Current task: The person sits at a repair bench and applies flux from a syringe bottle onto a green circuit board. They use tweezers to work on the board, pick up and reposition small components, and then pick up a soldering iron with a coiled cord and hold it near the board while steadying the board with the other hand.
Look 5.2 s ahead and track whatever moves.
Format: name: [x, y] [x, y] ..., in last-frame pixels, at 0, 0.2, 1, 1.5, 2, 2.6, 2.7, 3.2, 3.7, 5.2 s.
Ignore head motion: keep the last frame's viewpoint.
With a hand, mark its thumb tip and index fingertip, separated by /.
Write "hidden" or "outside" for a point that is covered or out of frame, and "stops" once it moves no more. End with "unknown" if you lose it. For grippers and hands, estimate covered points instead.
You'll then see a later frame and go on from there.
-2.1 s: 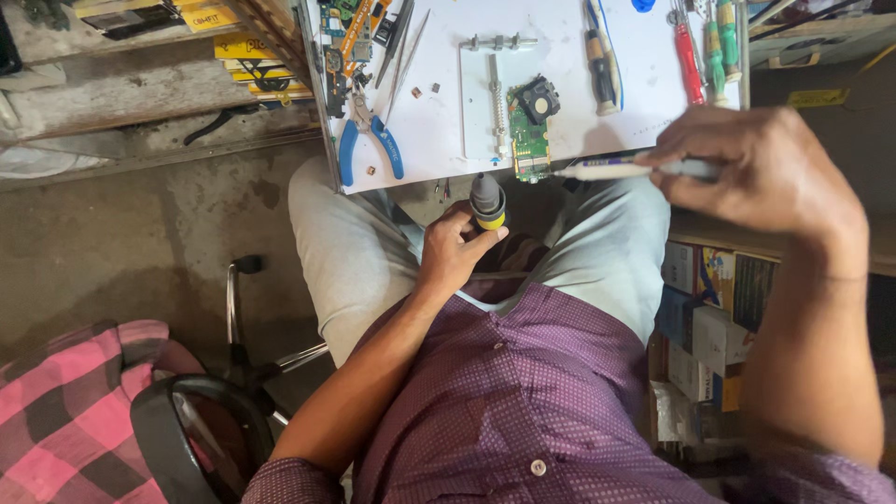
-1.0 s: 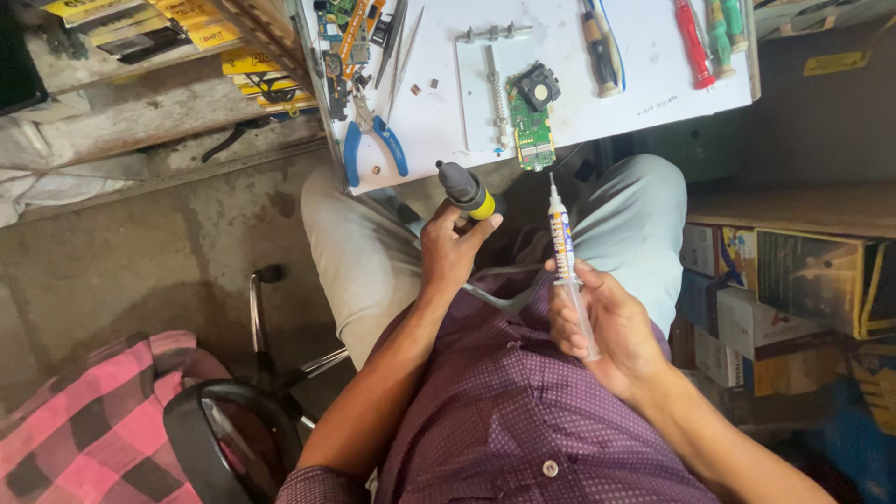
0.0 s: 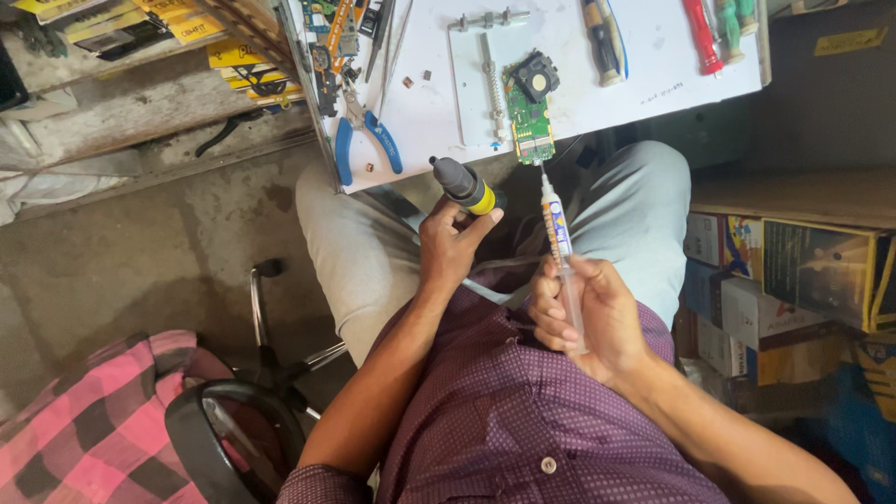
flux syringe: [563, 262] [561, 263] [563, 297] [565, 274] [525, 278] [524, 279] [523, 279] [525, 278] [526, 279] [649, 47]
black and yellow hot-air soldering gun: [476, 195] [477, 196] [472, 204] [467, 209] [460, 210] [460, 210] [459, 210] [459, 209] [459, 210] [461, 217]
left hand: [497, 214]/[484, 195] [499, 213]/[484, 194] [495, 224]/[481, 198] [491, 228]/[476, 200] [484, 228]/[468, 201] [483, 229]/[467, 202] [483, 228]/[466, 202] [483, 228]/[466, 205] [482, 229]/[466, 203] [484, 236]/[469, 210]
right hand: [576, 254]/[552, 274] [575, 250]/[555, 283] [573, 301]/[538, 319] [574, 280]/[535, 283] [541, 278]/[510, 301] [539, 270]/[511, 295] [540, 269]/[511, 294] [540, 268]/[512, 292] [541, 269]/[513, 293] [634, 79]/[672, 67]

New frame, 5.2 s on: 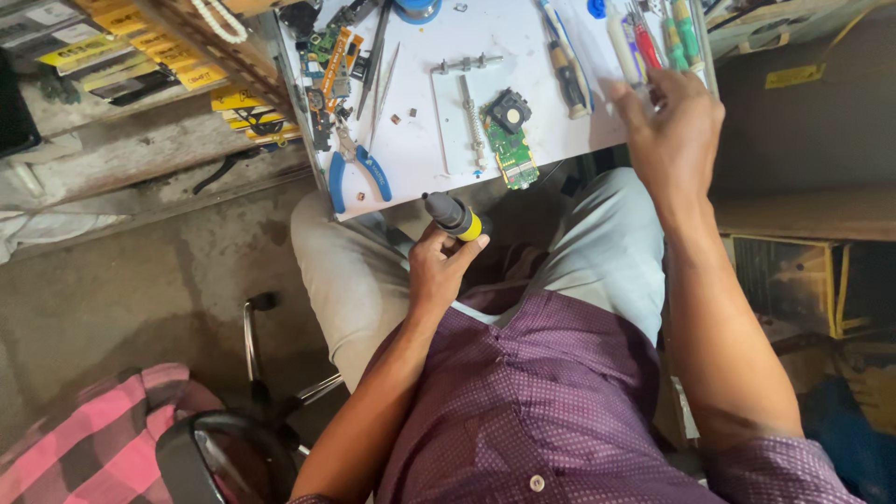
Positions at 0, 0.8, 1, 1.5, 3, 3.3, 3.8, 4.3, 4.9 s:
flux syringe: [627, 59] [605, 66] stops
black and yellow hot-air soldering gun: [462, 223] [483, 231] [538, 229] [587, 207] [534, 195] [508, 197] [496, 199] [491, 198] [483, 197]
silver tweezers: [381, 95] [381, 95] [381, 95] [381, 95] [438, 275] [437, 269] [443, 225] [446, 190] [455, 181]
left hand: [484, 239]/[469, 215] [500, 249]/[484, 227] [540, 256]/[528, 219] [550, 251]/[553, 204] [436, 278]/[434, 269] [418, 277]/[413, 264] [385, 210]/[392, 203] [425, 190]/[403, 168] [445, 183]/[420, 163]
right hand: [616, 87]/[649, 76] [632, 138]/[639, 133] [556, 262]/[570, 212] [548, 233]/[559, 199] [494, 199]/[507, 189] [478, 214]/[486, 199] [482, 209]/[481, 190] [478, 206]/[482, 177] [473, 209]/[479, 184]

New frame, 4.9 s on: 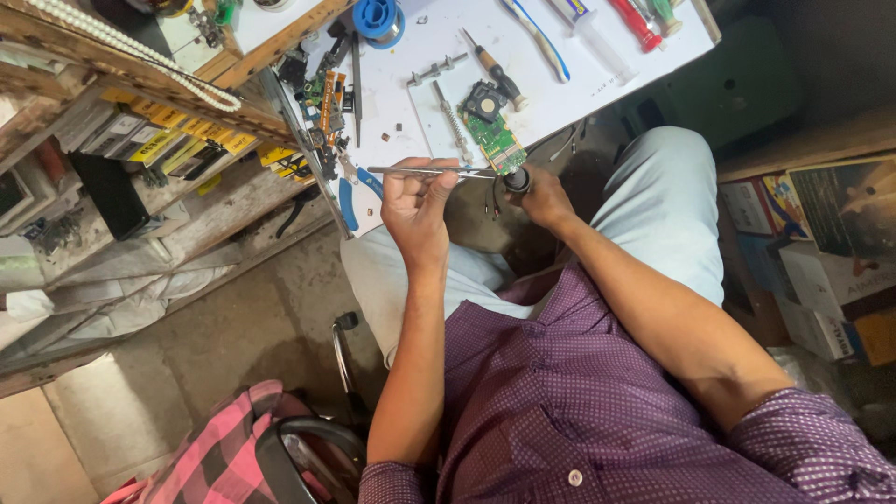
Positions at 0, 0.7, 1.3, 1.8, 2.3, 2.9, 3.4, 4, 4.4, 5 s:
silver tweezers: [430, 171] [429, 172] [431, 179] [431, 180] [430, 180] [432, 179] [433, 180] [434, 180] [432, 182] [423, 192]
left hand: [450, 175]/[424, 162] [449, 173]/[428, 161] [450, 179]/[430, 166] [452, 182]/[434, 167] [452, 183]/[433, 168] [453, 182]/[436, 167] [456, 182]/[437, 167] [457, 181]/[438, 168] [453, 185]/[435, 171] [438, 190]/[422, 181]
right hand: [508, 195]/[509, 170] [504, 196]/[506, 173] [500, 194]/[503, 172] [504, 201]/[502, 183] [506, 202]/[503, 185] [506, 208]/[504, 187] [503, 204]/[501, 185] stops

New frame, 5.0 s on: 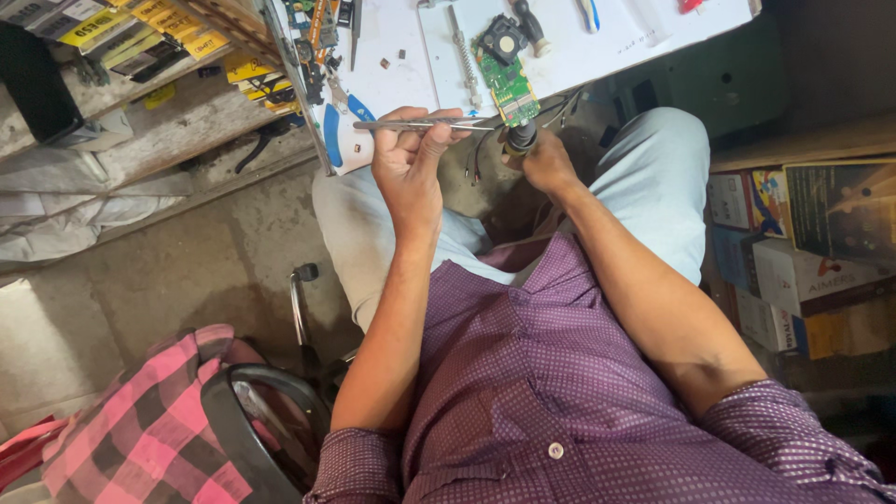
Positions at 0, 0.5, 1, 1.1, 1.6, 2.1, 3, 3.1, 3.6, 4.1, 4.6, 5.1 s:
left hand: [441, 125]/[423, 112] [450, 132]/[421, 115] [456, 133]/[429, 116] [457, 133]/[430, 116] [460, 132]/[435, 115] [461, 133]/[440, 115] [458, 138]/[436, 116] [458, 137]/[436, 117] [462, 138]/[440, 121] stops

